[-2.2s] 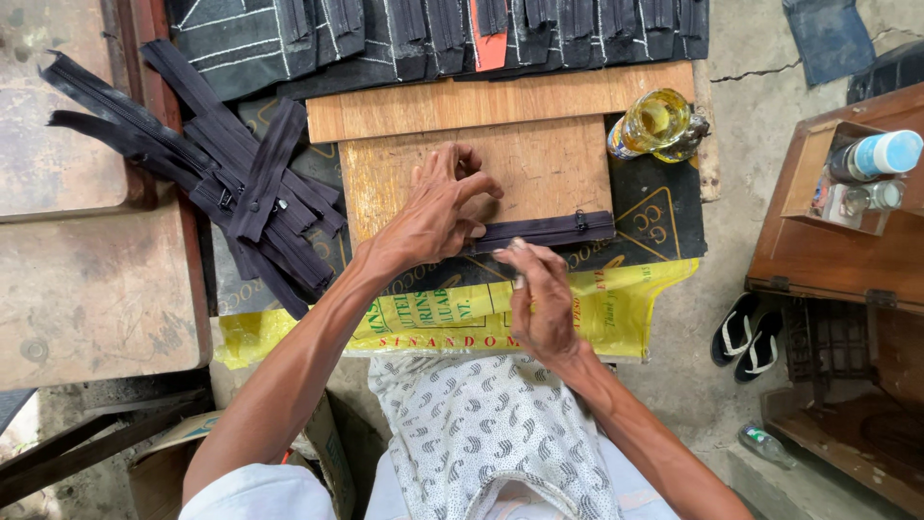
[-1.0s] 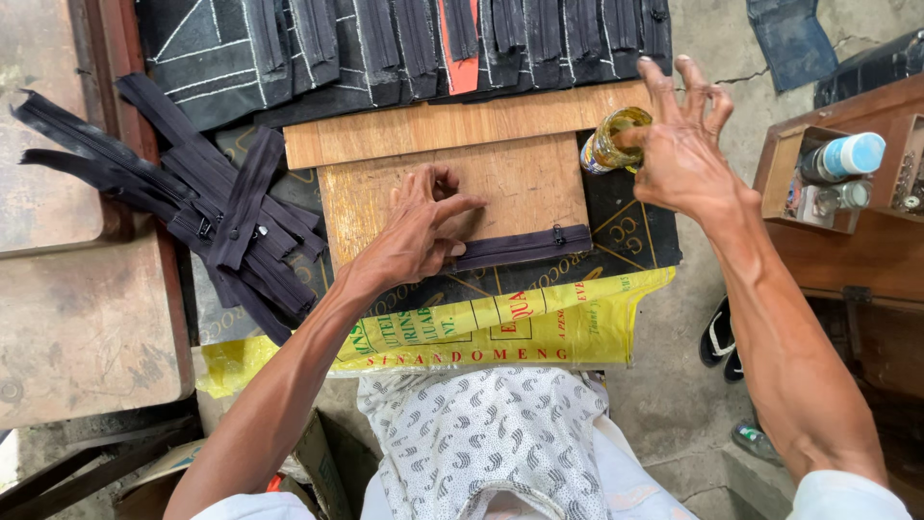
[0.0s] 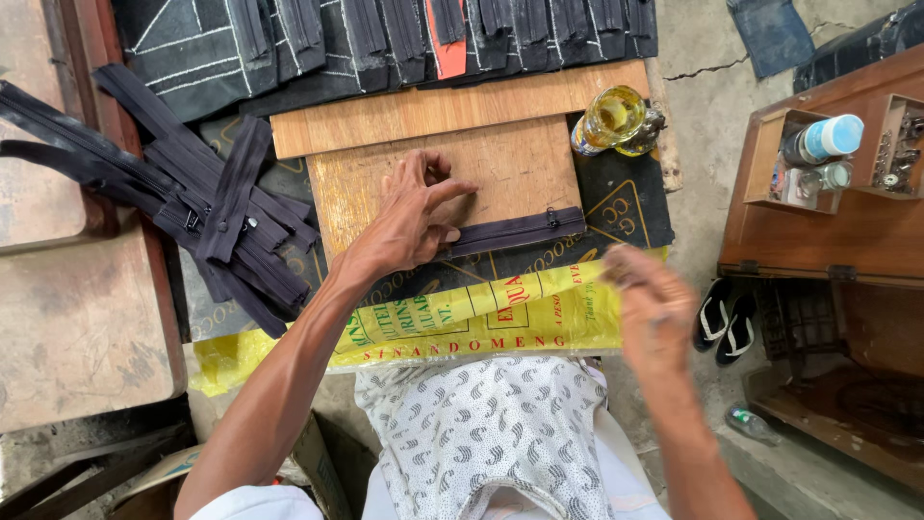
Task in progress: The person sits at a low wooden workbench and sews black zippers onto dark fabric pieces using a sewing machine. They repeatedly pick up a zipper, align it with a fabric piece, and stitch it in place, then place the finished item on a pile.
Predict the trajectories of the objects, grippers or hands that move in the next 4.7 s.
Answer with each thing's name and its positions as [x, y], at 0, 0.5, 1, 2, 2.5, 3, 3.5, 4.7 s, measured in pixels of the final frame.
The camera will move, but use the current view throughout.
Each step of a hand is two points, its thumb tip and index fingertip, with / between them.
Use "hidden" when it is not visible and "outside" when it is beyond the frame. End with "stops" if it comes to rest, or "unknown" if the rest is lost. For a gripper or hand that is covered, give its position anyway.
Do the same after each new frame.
right hand: [658, 308]/[629, 252] [577, 309]/[585, 226] [557, 318]/[547, 237] [512, 320]/[483, 249] [486, 327]/[462, 251] [485, 332]/[458, 252] [495, 315]/[460, 243] [676, 161]/[648, 174]

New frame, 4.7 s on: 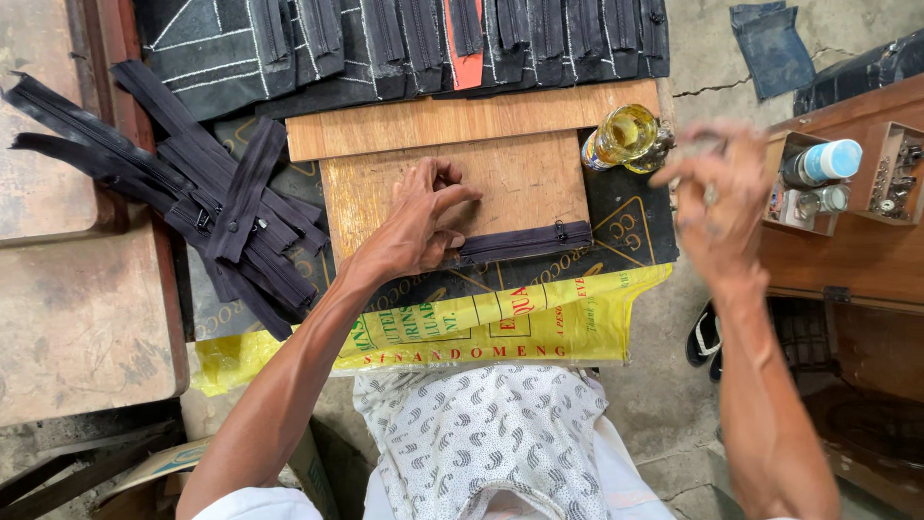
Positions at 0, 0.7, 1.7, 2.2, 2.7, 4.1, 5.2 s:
right hand: [688, 177]/[660, 188] [608, 262]/[589, 237] [618, 270]/[595, 236] [664, 233]/[636, 222] [676, 137]/[644, 149] [549, 324]/[565, 240] [698, 158]/[657, 150]

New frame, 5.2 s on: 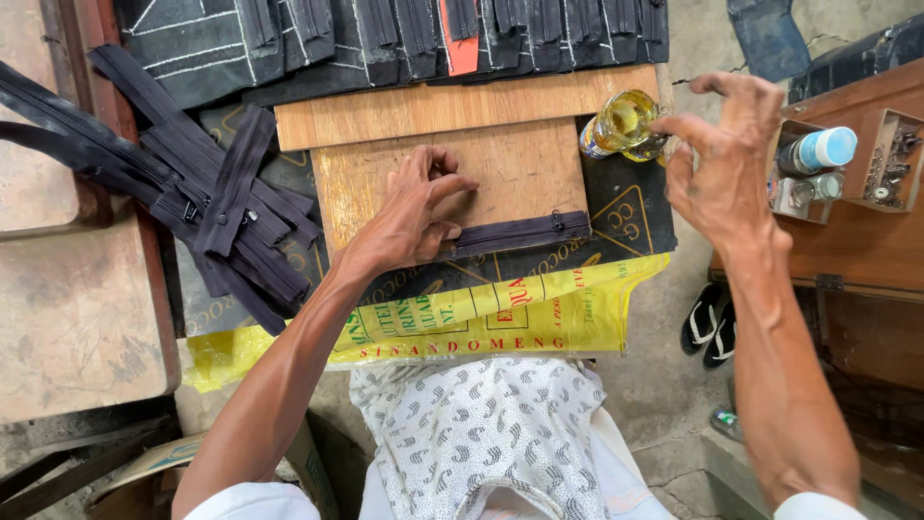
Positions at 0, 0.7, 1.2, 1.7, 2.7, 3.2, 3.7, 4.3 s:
left hand: [454, 241]/[474, 189] [453, 242]/[471, 188] [445, 242]/[466, 188] [446, 242]/[467, 188] [450, 241]/[468, 189] [445, 242]/[466, 190] [447, 238]/[467, 193] [456, 235]/[455, 217]
right hand: [699, 147]/[657, 139] [559, 295]/[554, 230] [498, 322]/[480, 249] [490, 323]/[464, 252] [480, 323]/[454, 243] [519, 327]/[522, 243] [496, 328]/[460, 255] [534, 233]/[528, 162]

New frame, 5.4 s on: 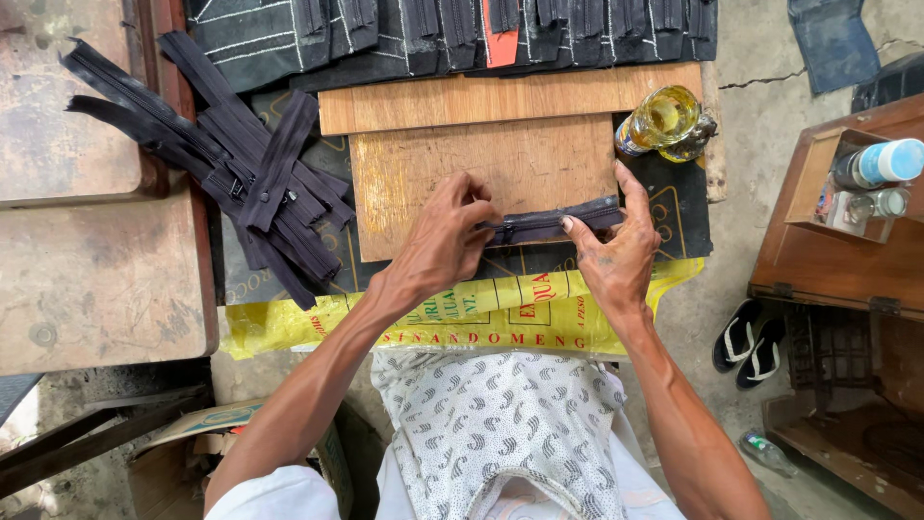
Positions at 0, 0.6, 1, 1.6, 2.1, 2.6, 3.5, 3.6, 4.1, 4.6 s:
left hand: [483, 238]/[496, 224] [479, 235]/[492, 226] [490, 241]/[496, 230] [493, 242]/[503, 227] [482, 246]/[536, 246] [484, 250]/[537, 251] [494, 252]/[543, 247] stops
right hand: [567, 221]/[618, 163] [565, 222]/[613, 165] [566, 222]/[613, 165] [604, 221]/[661, 170] [609, 226]/[662, 178] [612, 226]/[663, 177] [617, 229]/[664, 181] [619, 229]/[664, 181] [618, 237]/[673, 196] [611, 237]/[678, 208]

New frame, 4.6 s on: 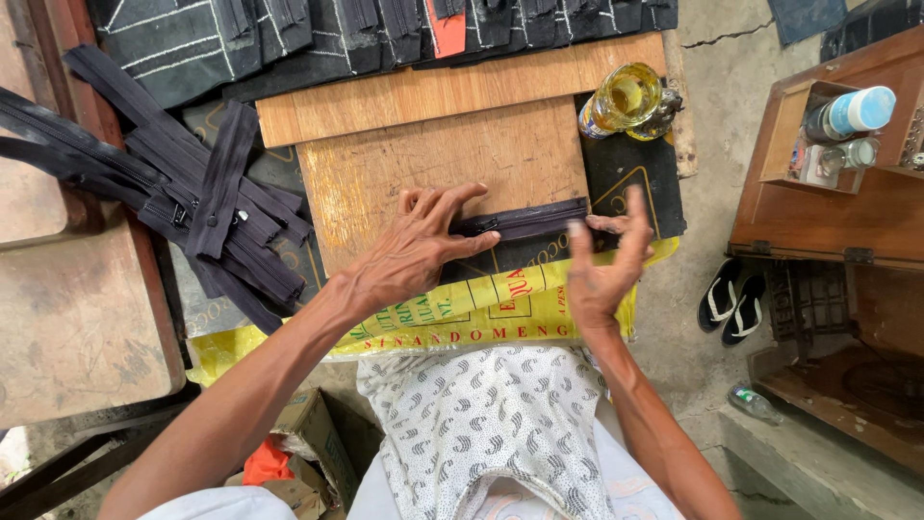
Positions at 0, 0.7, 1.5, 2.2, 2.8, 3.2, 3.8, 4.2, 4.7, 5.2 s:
left hand: [443, 251]/[505, 238] [451, 245]/[481, 194] [450, 246]/[462, 181] [451, 247]/[460, 176] [434, 211]/[419, 149] [437, 215]/[419, 154] [439, 216]/[424, 157] [440, 217]/[425, 157] [430, 205]/[419, 153] [428, 203]/[419, 152]
right hand: [574, 224]/[640, 188] [654, 147]/[617, 114] [739, 189]/[747, 153] [575, 305]/[589, 220] [533, 302]/[510, 230] [574, 296]/[552, 225] [605, 288]/[584, 213] [612, 280]/[585, 211] [680, 128]/[646, 124] [689, 102]/[645, 119]

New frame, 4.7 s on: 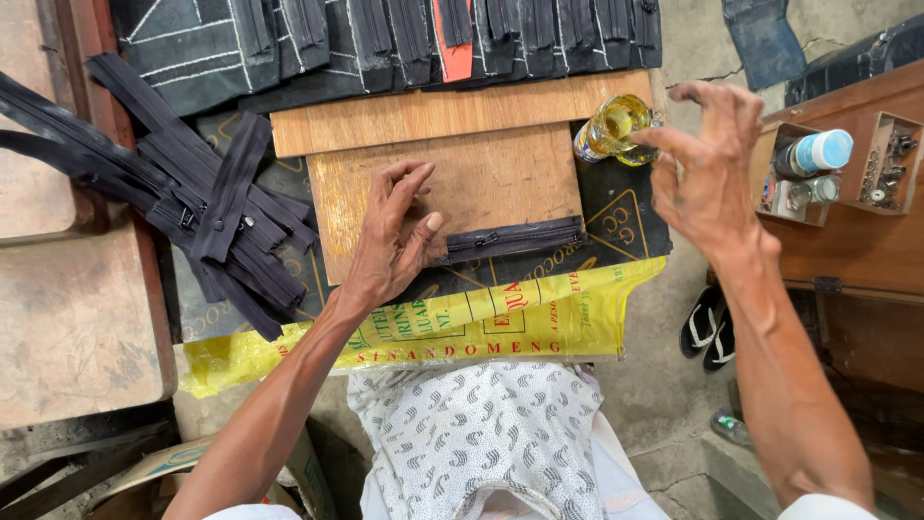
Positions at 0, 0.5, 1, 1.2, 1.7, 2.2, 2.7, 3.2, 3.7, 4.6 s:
right hand: [674, 153]/[643, 149] [681, 131]/[641, 145] [490, 336]/[514, 254] [475, 334]/[501, 253] [486, 335]/[490, 252] [479, 338]/[469, 255] [486, 330]/[465, 255] [485, 339]/[466, 259] [491, 336]/[475, 256] [480, 334]/[461, 251]

